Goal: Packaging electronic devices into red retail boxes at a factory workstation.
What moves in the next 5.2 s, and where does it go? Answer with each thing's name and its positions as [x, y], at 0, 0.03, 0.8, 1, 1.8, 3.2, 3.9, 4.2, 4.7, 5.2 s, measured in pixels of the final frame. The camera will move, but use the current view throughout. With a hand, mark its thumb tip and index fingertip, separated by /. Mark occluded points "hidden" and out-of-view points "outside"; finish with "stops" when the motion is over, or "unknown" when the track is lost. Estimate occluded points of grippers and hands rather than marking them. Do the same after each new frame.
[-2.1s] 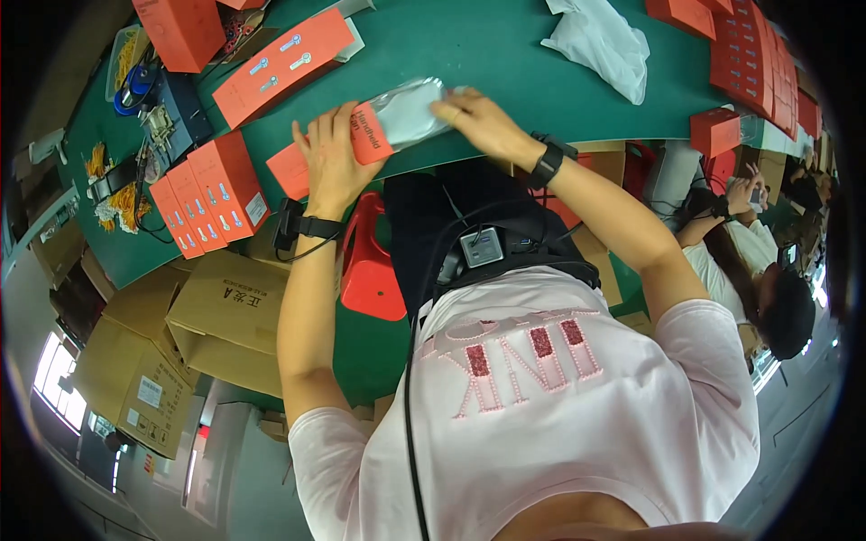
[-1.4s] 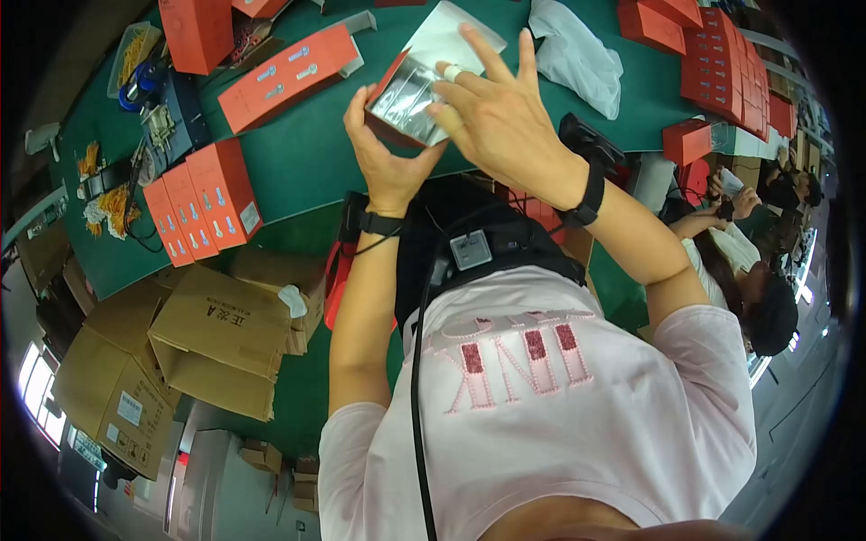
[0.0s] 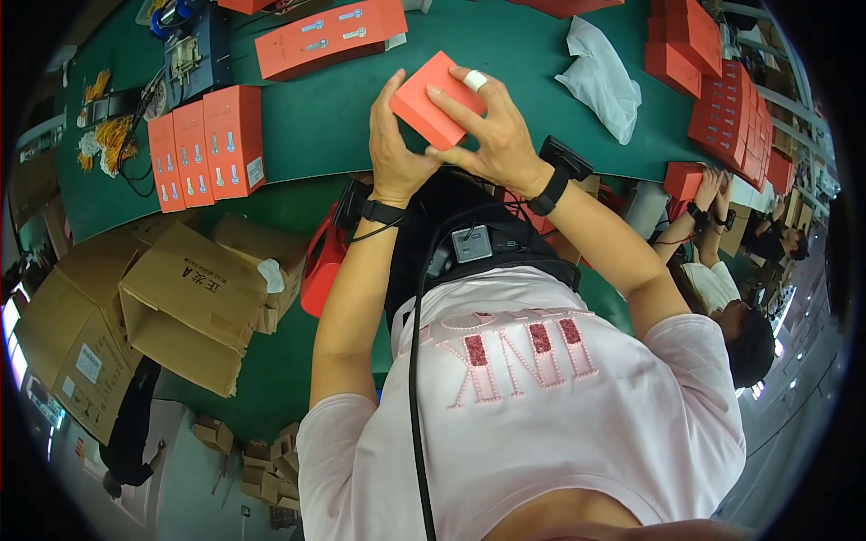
red retail box: [438, 100] [436, 101] [447, 108] [478, 98] [635, 11] hidden hidden hidden hidden hidden
red retail box: [330, 37] [330, 37] [330, 37] [330, 37] [343, 31] [429, 136] [397, 121] [388, 113] [444, 87] [444, 87]
clear plastic tray: hidden hidden hidden hidden hidden [418, 129] [479, 102] [475, 98] stops
handheld fan in white bag: [595, 92] [595, 92] [595, 92] [595, 92] [595, 92] [595, 92] [595, 92] [595, 92] [578, 93] [619, 218]
left hand: [456, 136]/[401, 78] [456, 135]/[397, 76] [478, 135]/[422, 65] [484, 136]/[442, 66] [361, 70]/[339, 6] [382, 179]/[377, 88] [417, 98]/[412, 89] [402, 95]/[397, 73] [575, 120]/[552, 123] [576, 236]/[594, 213]
right hand: [434, 145]/[433, 86] [430, 150]/[428, 91] [434, 150]/[450, 73] [461, 130]/[486, 59] [629, 12]/outside [477, 156]/[477, 97] [521, 98]/[513, 97] [527, 108]/[538, 99] [575, 138]/[586, 123] [548, 204]/[527, 201]

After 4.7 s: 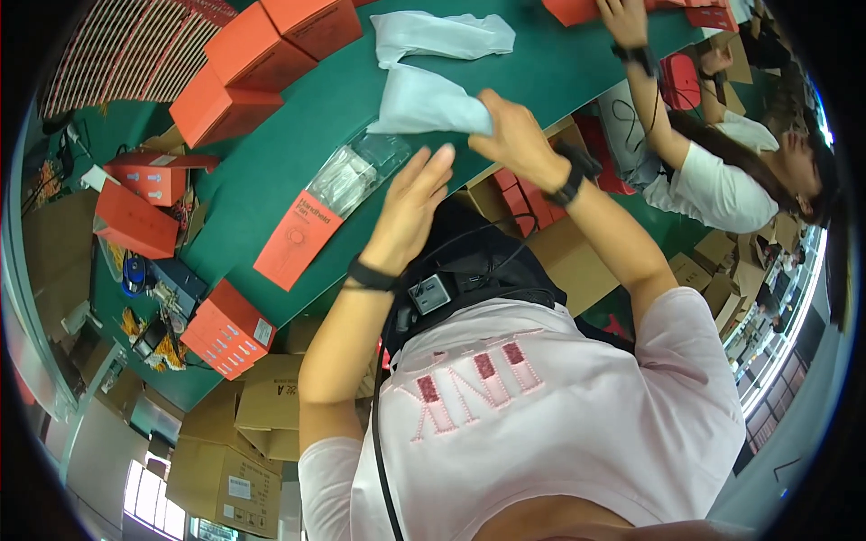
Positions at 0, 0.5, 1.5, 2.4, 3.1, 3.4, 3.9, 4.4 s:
red retail box: [298, 239] [298, 239] [303, 235] [302, 229] [325, 195] [322, 194] [318, 205] outside
clear plastic tray: [359, 169] [359, 169] [359, 169] [347, 178] [334, 194] hidden hidden hidden
handheld fan in white bag: [430, 104] [496, 275] [347, 186] [334, 190] hidden hidden hidden hidden
left hand: [436, 148]/[437, 146] [471, 303]/[486, 263] [349, 221]/[299, 179] [338, 229]/[291, 193] [362, 202]/[303, 188] [359, 200]/[275, 194] [359, 203]/[266, 192] [372, 187]/[279, 146]
right hand: [475, 136]/[477, 109] [456, 258]/[441, 260] [403, 163]/[368, 152] [365, 178]/[366, 149] [342, 187]/[340, 107] [330, 232]/[294, 186] [328, 234]/[292, 198] [499, 2]/outside

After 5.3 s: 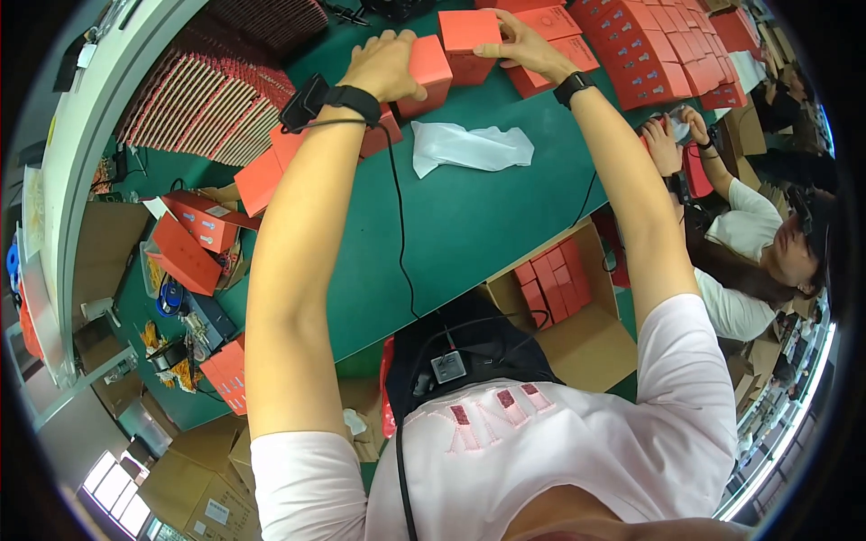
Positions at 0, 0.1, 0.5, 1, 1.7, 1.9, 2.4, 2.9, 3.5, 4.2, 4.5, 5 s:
red retail box: [425, 74] [430, 84] [415, 82] [407, 100] stops
red retail box: [468, 43] [481, 44] [491, 62] [459, 90] stops
red retail box: [185, 254] [185, 254] [185, 254] [185, 254] [267, 295] [295, 316] [325, 320] [324, 308] [314, 323] [314, 323] [318, 316] [318, 314]
clear plastic tray: hidden hidden hidden hidden [253, 322] [286, 348] [355, 310] [366, 292] stops
handheld fan in white bag: [470, 147] [470, 147] [470, 147] [470, 147] [470, 147] [470, 147] [470, 147] [470, 147] [413, 188] [445, 375] [390, 281] [368, 284]
left hand: [418, 94]/[411, 38] [418, 103]/[414, 50] [453, 132]/[429, 68] [257, 326]/[208, 341] [275, 323]/[214, 292] [311, 335]/[259, 300] [342, 332]/[313, 298] [346, 324]/[313, 279] [418, 237]/[434, 226] [406, 375]/[412, 350] [364, 325]/[328, 273] [364, 305]/[338, 270]
right hand: [476, 51]/[485, 16] [485, 54]/[490, 12] [503, 76]/[483, 30] [469, 51]/[478, 1] [436, 269]/[431, 221] [337, 335]/[325, 307] [384, 279]/[382, 279] [428, 236]/[439, 221] [445, 216]/[451, 189] [440, 390]/[405, 362] [420, 295]/[390, 268] [371, 305]/[352, 284]

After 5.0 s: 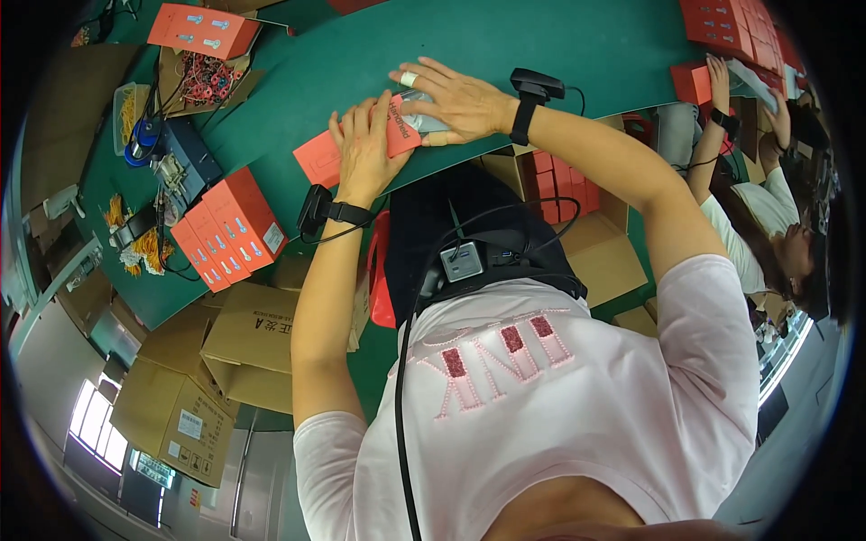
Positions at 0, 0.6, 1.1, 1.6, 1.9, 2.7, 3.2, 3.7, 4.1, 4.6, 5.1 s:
red retail box: [355, 142] [354, 141] [459, 74] [442, 74] [446, 74] [431, 86] [465, 109] [422, 53] outside [551, 2] [551, 2]
red retail box: [250, 216] [250, 216] [250, 216] [250, 216] [250, 216] [250, 216] [250, 216] [250, 216] [250, 216] [264, 202] [300, 181]
clear plastic tray: [425, 114] [445, 105] [454, 85] [433, 94] [433, 92] hidden hidden hidden hidden hidden hidden
handheld fan in white bag: [424, 114] [456, 104] hidden hidden hidden hidden hidden hidden hidden hidden hidden
left hand: [409, 143]/[390, 92] [409, 144]/[408, 89] [474, 110]/[404, 44] [473, 98]/[396, 47] [471, 105]/[398, 53] [474, 109]/[400, 39] [473, 139]/[439, 69] [395, 151]/[330, 120] [281, 246]/[244, 261] [273, 244]/[294, 222] [338, 241]/[261, 240]
right hand: [424, 139]/[405, 109] [479, 93]/[483, 81] [491, 96]/[533, 7] [444, 96]/[451, 40] [459, 82]/[488, 23] [462, 92]/[442, 49] [460, 133]/[480, 57] [447, 76]/[418, 4] [626, 7]/outside [308, 154]/[279, 90] [305, 111]/[301, 119]

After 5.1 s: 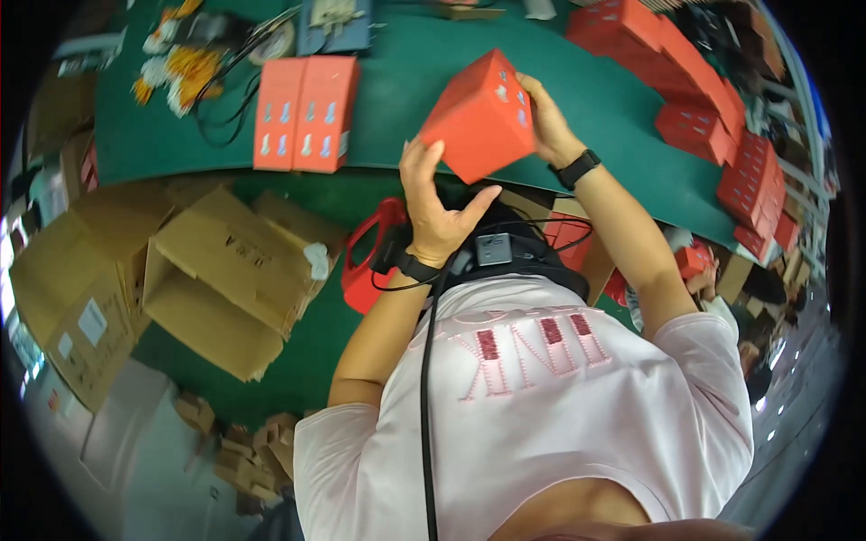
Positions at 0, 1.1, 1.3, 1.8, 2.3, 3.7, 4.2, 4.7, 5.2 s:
red retail box: [479, 118] [612, 161] [603, 170] [612, 186] [636, 202] [633, 156] [617, 145] [546, 108] [538, 113]
clear plastic tray: hidden hidden hidden hidden hidden [504, 152] [513, 158] [527, 119] [527, 117]
handheld fan in white bag: hidden hidden hidden hidden hidden hidden [513, 158] [526, 120] [525, 119]
left hand: [493, 189]/[431, 135] [572, 192]/[600, 148] [560, 206]/[595, 166] [548, 219]/[574, 180] [538, 227]/[579, 188] [519, 191]/[531, 117] [521, 190]/[537, 124] [486, 142]/[500, 85] [517, 141]/[521, 92]
right hand: [516, 73]/[490, 75] [589, 186]/[595, 147] [572, 201]/[579, 161] [561, 207]/[568, 178] [566, 219]/[559, 185] [554, 173]/[540, 144] [541, 175]/[538, 158] [575, 126]/[576, 107] [547, 121]/[554, 115]

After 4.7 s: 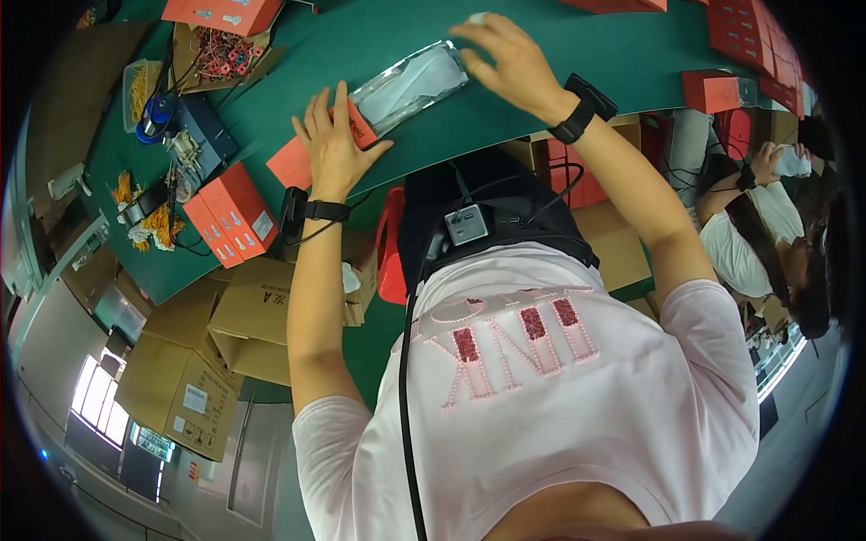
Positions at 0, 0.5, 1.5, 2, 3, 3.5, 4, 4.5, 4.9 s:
red retail box: [319, 146] [282, 193] [282, 193] [282, 193] [282, 193] [282, 193] [282, 193] [282, 193] [309, 157]
clear plastic tray: [410, 87] [392, 96] [404, 114] stops
handheld fan in white bag: [410, 88] [394, 98] [337, 134] [314, 135] [330, 138] [373, 92] [353, 100] [495, 239] [442, 91]
left hand: [384, 135]/[350, 82] [414, 115]/[379, 69] [245, 117]/[289, 84] [194, 123]/[228, 82] [211, 110]/[238, 71] [432, 128]/[415, 83] [345, 88]/[368, 70] [431, 210]/[454, 185] [389, 152]/[340, 92]
right hand: [464, 63]/[451, 40] [403, 95]/[406, 84] [403, 198]/[393, 150] [392, 198]/[387, 174] [420, 224]/[381, 174] [441, 127]/[445, 69] [438, 175]/[468, 88] [482, 195]/[449, 184] [454, 108]/[433, 82]

